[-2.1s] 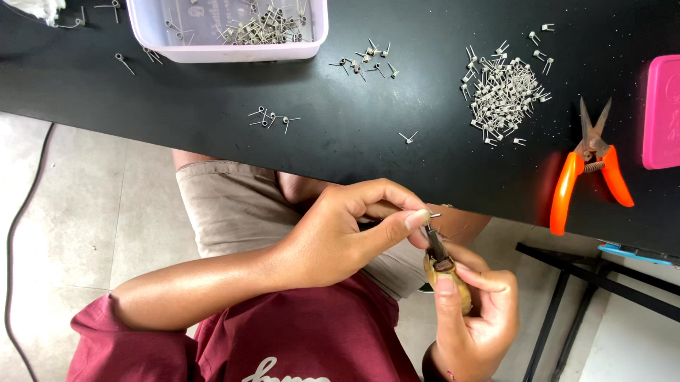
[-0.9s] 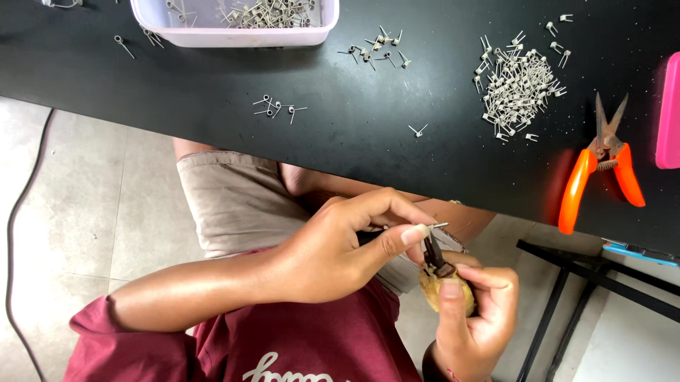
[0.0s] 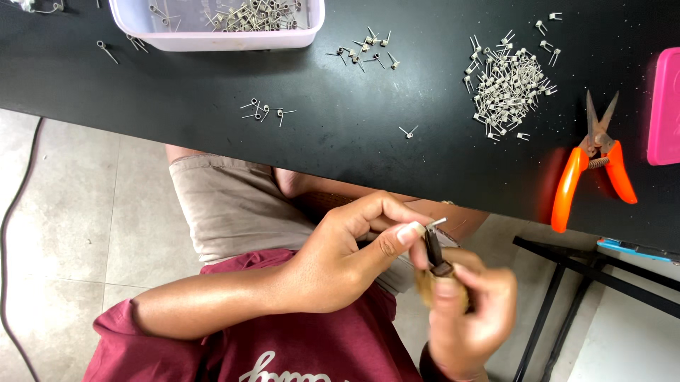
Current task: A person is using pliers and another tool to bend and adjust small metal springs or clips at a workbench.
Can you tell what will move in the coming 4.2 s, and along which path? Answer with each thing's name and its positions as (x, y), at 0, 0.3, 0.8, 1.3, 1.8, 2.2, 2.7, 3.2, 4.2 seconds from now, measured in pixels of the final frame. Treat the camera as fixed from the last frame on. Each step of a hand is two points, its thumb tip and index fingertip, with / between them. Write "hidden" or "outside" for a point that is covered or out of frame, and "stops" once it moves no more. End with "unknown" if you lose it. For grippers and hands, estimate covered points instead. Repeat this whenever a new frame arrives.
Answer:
yellow-handled pliers: (442, 276) (443, 274) (439, 278) (439, 278) (443, 276) (443, 280) (442, 291) (444, 303) (452, 302)
small red and black screwdriver: (377, 237) (371, 238) (369, 240) (372, 236) (430, 210) (425, 217) (377, 236) (386, 242) (389, 259)
small metal torsion spring: (430, 226) (426, 227) (425, 229) (426, 226) (433, 210) (433, 217) (431, 235) (432, 252) (436, 266)
left hand: (415, 233)/(430, 229) (412, 230)/(422, 234) (411, 235)/(424, 235) (413, 228)/(423, 233) (427, 217)/(430, 197) (427, 229)/(430, 198) (420, 236)/(419, 221) (409, 247)/(427, 227) (414, 281)/(421, 233)
right hand: (446, 281)/(461, 280) (449, 286)/(461, 277) (446, 289)/(456, 279) (438, 287)/(456, 284) (440, 283)/(460, 289) (439, 289)/(461, 293) (438, 300)/(460, 303) (442, 316)/(465, 311) (452, 319)/(469, 307)

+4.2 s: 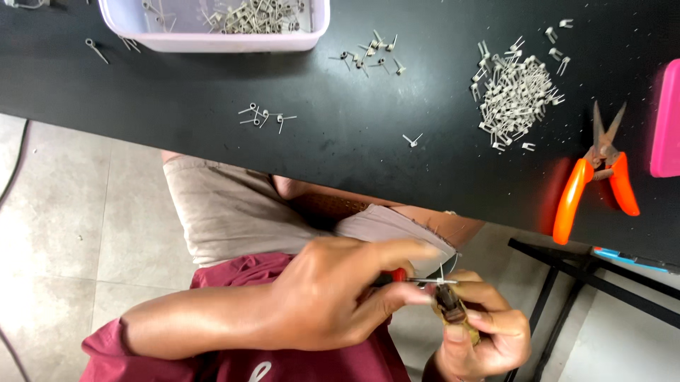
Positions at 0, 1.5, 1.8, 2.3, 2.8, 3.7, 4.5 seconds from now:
yellow-handled pliers: (455, 316) (450, 334) (449, 319) (451, 311) (440, 305) (442, 297) (442, 299)
small red and black screwdriver: (393, 276) (399, 308) (410, 296) (424, 281) (384, 259) hidden (368, 267)
small metal torsion spring: (441, 281) (446, 307) (432, 282) (435, 276) (422, 269) (425, 258) (428, 261)
left hand: (420, 299)/(427, 249) (403, 317)/(428, 296) (406, 280)/(420, 273) (419, 296)/(414, 273) (416, 288)/(418, 256) (402, 249)/(423, 258) (408, 262)/(427, 259)
right hand: (455, 334)/(472, 322) (454, 345)/(467, 334) (445, 333)/(467, 324) (452, 324)/(468, 312) (439, 316)/(462, 312) (440, 301)/(462, 303) (443, 303)/(462, 303)

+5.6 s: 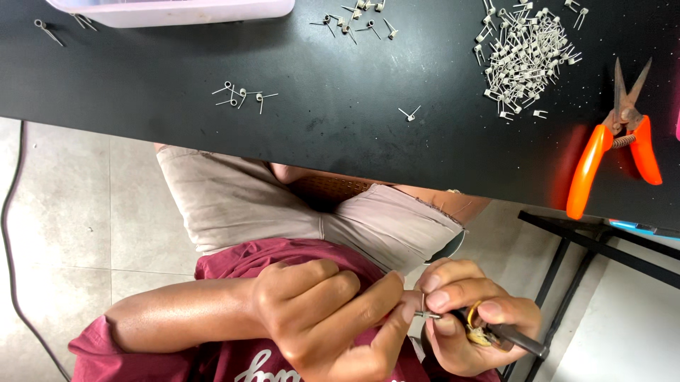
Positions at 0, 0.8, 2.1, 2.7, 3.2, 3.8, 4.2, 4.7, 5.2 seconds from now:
yellow-handled pliers: (489, 332) (475, 360) (369, 254) (367, 280) (344, 297) (342, 300) (359, 356) stops
small red and black screwdriver: (416, 313) (354, 323) hidden hidden hidden (197, 182) (164, 156) (287, 220) (356, 282)
small metal torsion spring: (426, 313) (416, 334) (119, 103) (243, 166) (154, 60) (190, 73) (177, 65) stops
small metal torsion spring: (410, 117) (410, 117) (410, 117) (410, 117) (410, 117) (410, 117) (410, 117) (407, 108) (437, 277)
left hand: (403, 319)/(392, 312) (383, 342)/(363, 330) (100, 124)/(97, 92) (207, 189)/(230, 157) (118, 97)/(138, 50) (154, 101)/(172, 63) (199, 116)/(177, 88) (323, 213)/(328, 192) (381, 299)/(393, 275)
right hand: (439, 320)/(484, 313) (433, 341)/(477, 340) (376, 251)/(376, 226) (364, 250)/(363, 233) (345, 257)/(340, 242) (344, 258)/(340, 245) (456, 215)/(451, 215) (416, 107)/(414, 117) (441, 281)/(447, 267)

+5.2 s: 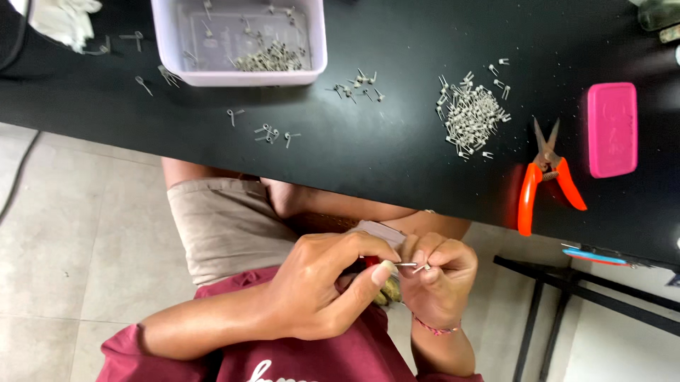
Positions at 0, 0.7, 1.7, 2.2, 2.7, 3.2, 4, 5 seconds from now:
yellow-handled pliers: (387, 289) (387, 289) (402, 290) (428, 275) (422, 265) (416, 262) (407, 275) (408, 271)
small red and black screwdriver: (365, 262) (375, 271) (363, 236) (361, 238) (362, 234) (375, 227) (356, 245) (360, 246)
small metal torsion spring: (424, 266) (422, 274) (415, 245) (415, 234) (413, 231) (399, 216) (404, 238) (412, 241)
left hand: (386, 270)/(392, 258) (396, 276)/(404, 267) (409, 245)/(408, 250) (407, 234)/(410, 236) (404, 232)/(412, 233) (391, 223)/(416, 212) (390, 243)/(403, 239) (397, 242)/(404, 246)
right hand: (427, 275)/(431, 263) (417, 280)/(433, 278) (403, 287)/(392, 268) (436, 287)/(445, 283) (427, 286)/(441, 287) (418, 283)/(433, 280) (429, 296)/(440, 284) (437, 290)/(444, 281)

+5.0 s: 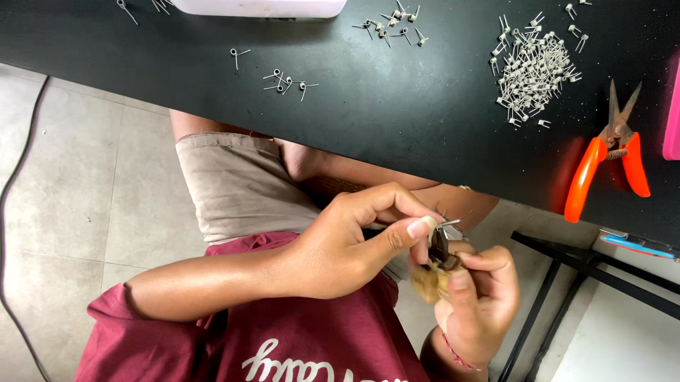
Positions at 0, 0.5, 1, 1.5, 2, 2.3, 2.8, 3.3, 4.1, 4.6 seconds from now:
small red and black screwdriver: (378, 226) (376, 225) (378, 224) (395, 206) (440, 212) (403, 216) (388, 208) (399, 234) (420, 225) (401, 225)
small metal torsion spring: (441, 225) (438, 218) (440, 219) (443, 203) (445, 211) (445, 213) (436, 212) (432, 224) stops
left hand: (424, 226)/(431, 230) (425, 223)/(431, 227) (426, 219)/(432, 229) (432, 201)/(443, 182) (436, 216)/(447, 192) (430, 217)/(449, 196) (413, 204)/(433, 201) (413, 210)/(442, 227) (413, 212)/(445, 221) (434, 241)/(439, 216)
right hand: (460, 277)/(469, 268) (452, 277)/(462, 269) (444, 282)/(460, 273) (449, 273)/(467, 282) (447, 284)/(466, 288) (447, 283)/(467, 287) (445, 281)/(464, 290) (449, 276)/(469, 278) stops

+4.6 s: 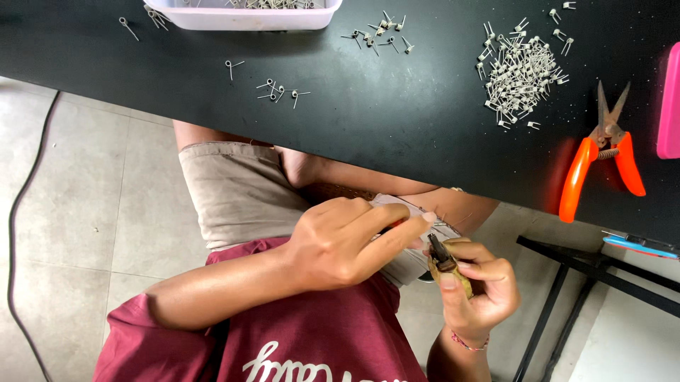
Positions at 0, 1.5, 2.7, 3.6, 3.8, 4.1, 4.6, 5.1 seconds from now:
yellow-handled pliers: (447, 268) (444, 264) (449, 269) (451, 276) (452, 276) (453, 279) (459, 286) (459, 315)
small red and black screwdriver: (391, 226) (376, 222) (400, 219) (386, 220) (386, 220) (393, 228) (388, 247) (429, 304)
small metal torsion spring: (429, 225) (427, 216) (438, 217) (443, 224) (441, 223) (442, 223) (437, 261) (431, 305)
left hand: (424, 241)/(427, 217) (415, 217)/(417, 200) (411, 218)/(440, 210) (430, 222)/(430, 219) (429, 221)/(431, 218) (416, 220)/(427, 222) (427, 264)/(431, 254) (423, 295)/(427, 292)
right hand: (447, 276)/(468, 276) (444, 269)/(462, 270) (447, 274)/(467, 276) (450, 285)/(469, 284) (450, 283)/(470, 284) (453, 282)/(471, 285) (471, 297)/(480, 287) (470, 329)/(478, 310)

